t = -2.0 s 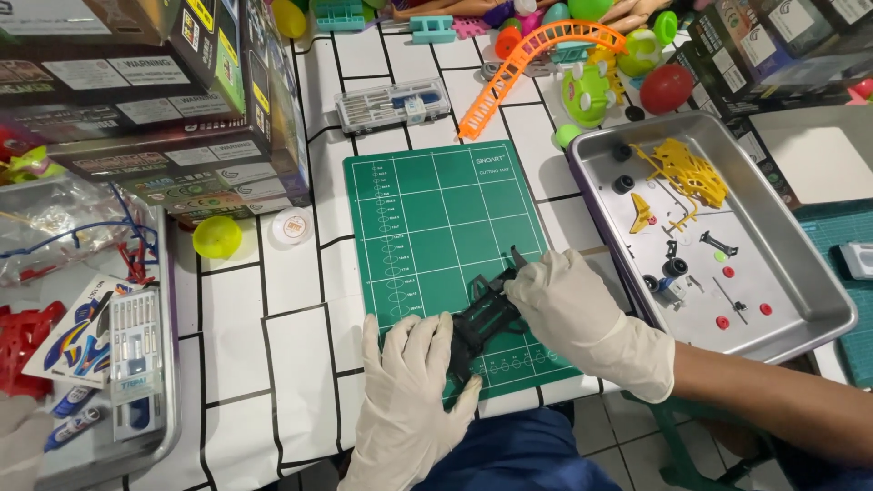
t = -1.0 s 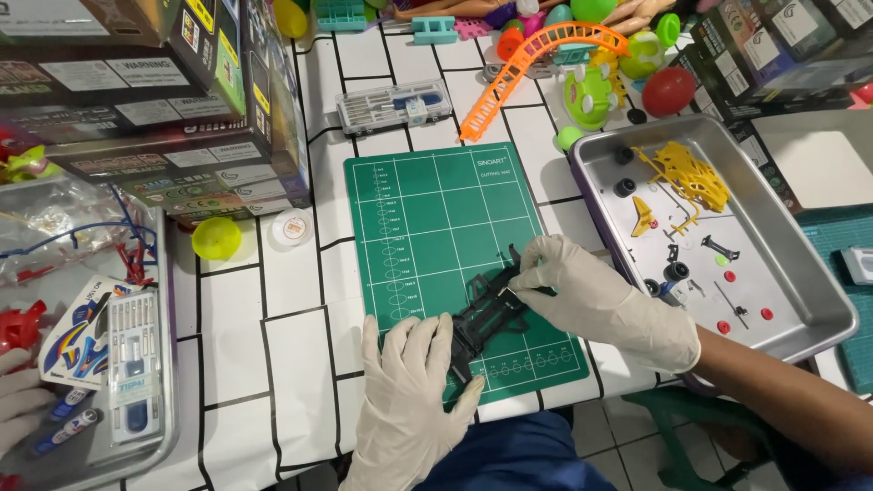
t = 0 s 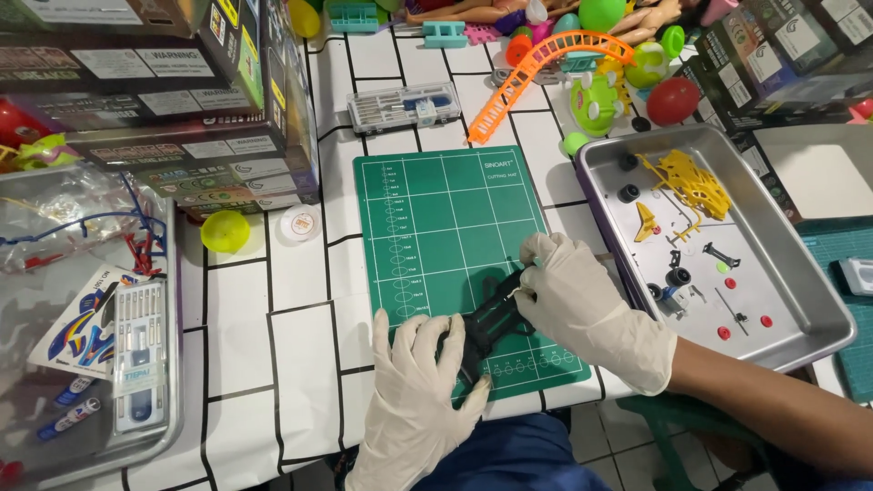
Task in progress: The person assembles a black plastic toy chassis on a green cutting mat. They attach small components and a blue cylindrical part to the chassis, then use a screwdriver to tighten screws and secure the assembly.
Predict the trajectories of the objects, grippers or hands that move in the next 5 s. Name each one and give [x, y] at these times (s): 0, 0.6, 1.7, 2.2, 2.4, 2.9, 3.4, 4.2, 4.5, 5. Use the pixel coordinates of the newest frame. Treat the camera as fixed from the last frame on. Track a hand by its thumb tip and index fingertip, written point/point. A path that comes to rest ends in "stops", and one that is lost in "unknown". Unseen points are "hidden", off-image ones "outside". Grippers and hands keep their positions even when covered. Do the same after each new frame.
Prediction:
right hand: [522, 288]/[536, 297] [518, 288]/[529, 299] [511, 291]/[526, 310] [518, 295]/[528, 306] [520, 292]/[518, 298] [519, 292]/[506, 289] [527, 289]/[510, 284] [522, 295]/[516, 297] [522, 292]/[521, 292] [520, 303]/[521, 303]

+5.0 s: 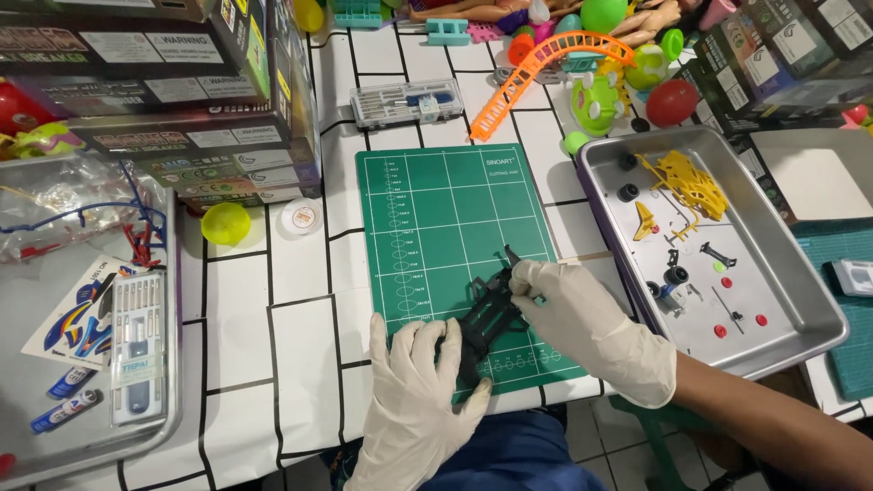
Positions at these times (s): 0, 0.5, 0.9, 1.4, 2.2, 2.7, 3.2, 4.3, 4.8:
left hand: [490, 382]/[450, 323] [492, 381]/[451, 323] [487, 381]/[450, 324] [487, 382]/[450, 325] [489, 386]/[451, 333] [488, 385]/[452, 330] [480, 383]/[452, 329] [517, 411]/[455, 315] [504, 397]/[453, 326]
right hand: [519, 301]/[520, 301] [517, 297]/[514, 290] [526, 299]/[524, 301] [524, 298]/[530, 304] [522, 299]/[525, 271] [524, 293]/[530, 302] [526, 310]/[542, 321] [536, 281]/[529, 273] [516, 285]/[506, 278]

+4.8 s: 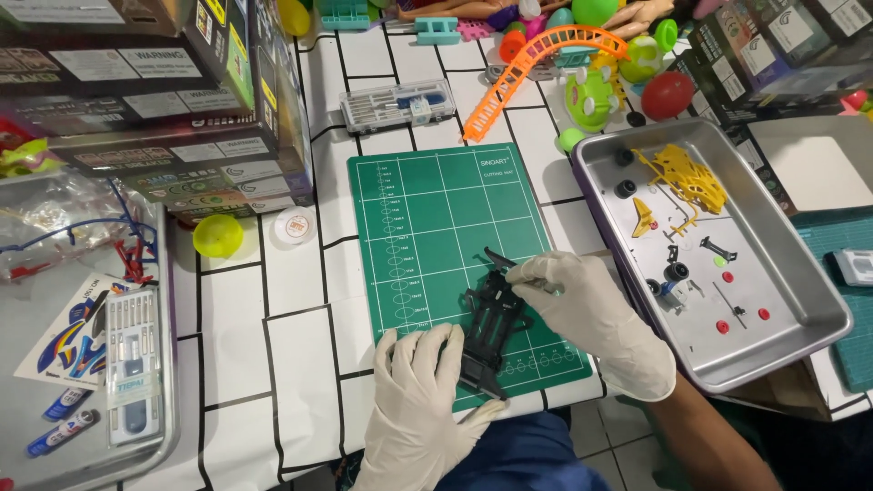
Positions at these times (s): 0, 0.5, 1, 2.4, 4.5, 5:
left hand: [508, 402]/[454, 332] [506, 404]/[453, 331] [504, 398]/[452, 332] [496, 390]/[478, 388] [487, 392]/[472, 388] [485, 387]/[468, 377]
right hand: [517, 288]/[506, 281] [506, 293]/[498, 287] [539, 271]/[523, 261] [493, 325]/[491, 303] [530, 392]/[531, 368] [749, 332]/[742, 289]

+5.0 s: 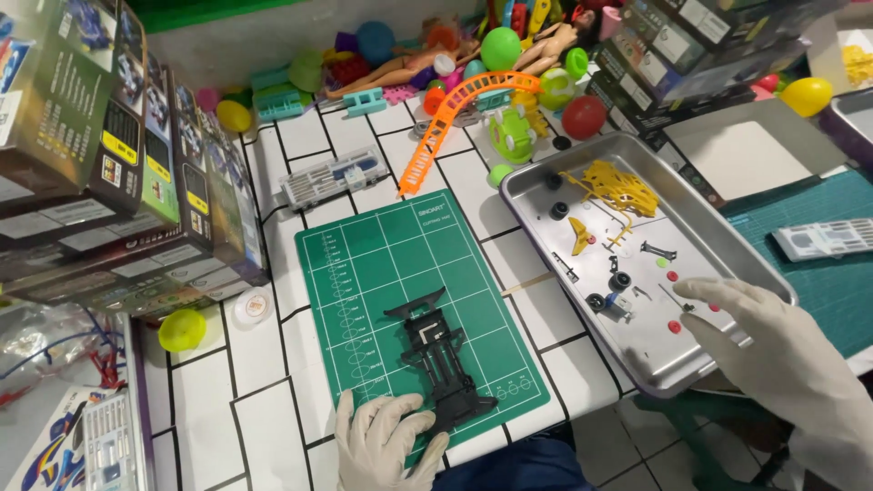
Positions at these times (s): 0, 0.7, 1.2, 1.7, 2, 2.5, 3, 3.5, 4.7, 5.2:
blue and silver cylindrical motor: [614, 303] [633, 259] [536, 264] [486, 307] [487, 303] [492, 302] [494, 301] [477, 292] [430, 332] [433, 330]
left hand: [447, 431]/[430, 423] [421, 432]/[395, 405] [410, 411]/[382, 372] [411, 374]/[394, 350] [419, 372]/[404, 353] [415, 377]/[401, 354] [415, 378]/[403, 355] [417, 377]/[402, 353] [418, 369]/[408, 351] [416, 368]/[411, 352]
right hand: [686, 332]/[672, 292] [644, 282]/[623, 249] [532, 285]/[522, 264] [488, 319]/[476, 305] [486, 312]/[474, 296] [517, 304]/[487, 274] [496, 307]/[490, 300] [479, 287]/[488, 294] [438, 342]/[424, 334] [446, 335]/[429, 330]

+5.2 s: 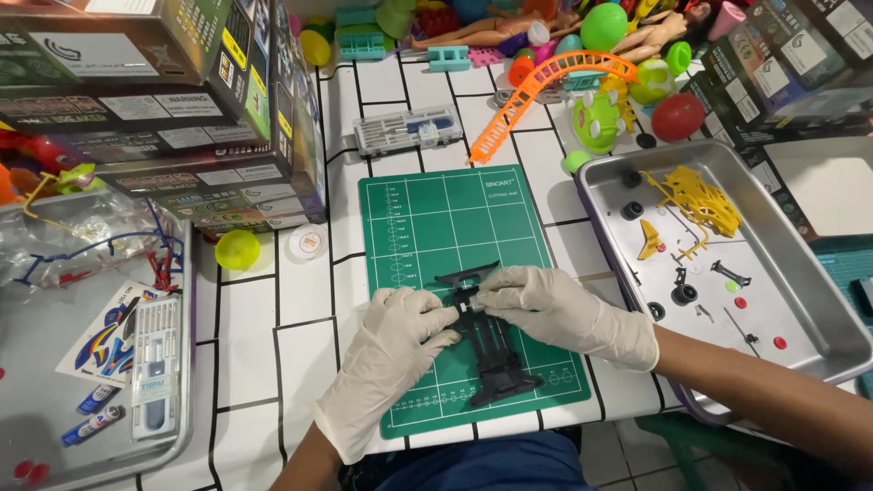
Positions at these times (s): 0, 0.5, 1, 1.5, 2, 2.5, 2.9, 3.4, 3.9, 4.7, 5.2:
black plastic toy chassis: [487, 336] [487, 333] [486, 331] [481, 329] [488, 329] [486, 330] [483, 330] [491, 330] [502, 317] stops
left hand: [455, 335]/[454, 318] [460, 330]/[448, 322] [455, 336]/[451, 319] [451, 327]/[449, 313] [452, 327]/[457, 304] [451, 328]/[457, 305] [454, 334]/[458, 307] [451, 332]/[446, 314] [441, 326]/[437, 304] [448, 338]/[432, 297] [453, 337]/[441, 266]
right hand: [491, 309]/[473, 301] [493, 313]/[480, 306] [519, 306]/[477, 302] [511, 307]/[496, 290] [504, 308]/[491, 290] [495, 305]/[481, 290] [483, 308]/[477, 291] [585, 276]/[567, 259] [750, 284]/[745, 271] [769, 315]/[758, 313] [737, 303]/[729, 293]

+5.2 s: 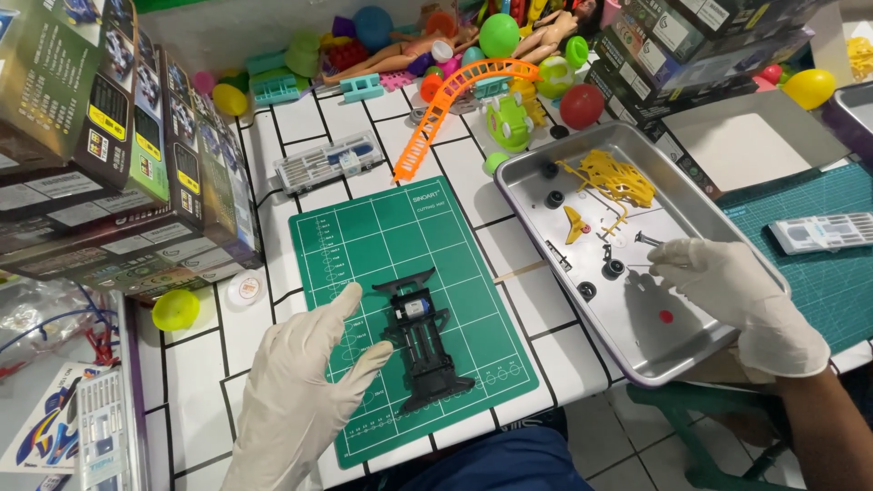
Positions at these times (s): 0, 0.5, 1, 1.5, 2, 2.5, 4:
thin metal axle rod: hidden [647, 271] [709, 241] [722, 246] [739, 251] hidden [424, 260]
small light green gear: [652, 252] [652, 252] [652, 252] [664, 247] [679, 241] [452, 368] [384, 291]
left hand: [385, 354]/[357, 288] [404, 344]/[379, 316] [619, 242]/[592, 207] [640, 255]/[644, 250] [677, 231]/[691, 224] [457, 339]/[460, 358] [390, 294]/[391, 274]
right hand: [658, 269]/[652, 260] [672, 275]/[663, 269] [717, 255]/[710, 249] [757, 267]/[750, 264] [732, 266]/[734, 260] [524, 373]/[532, 364] [426, 274]/[426, 266]

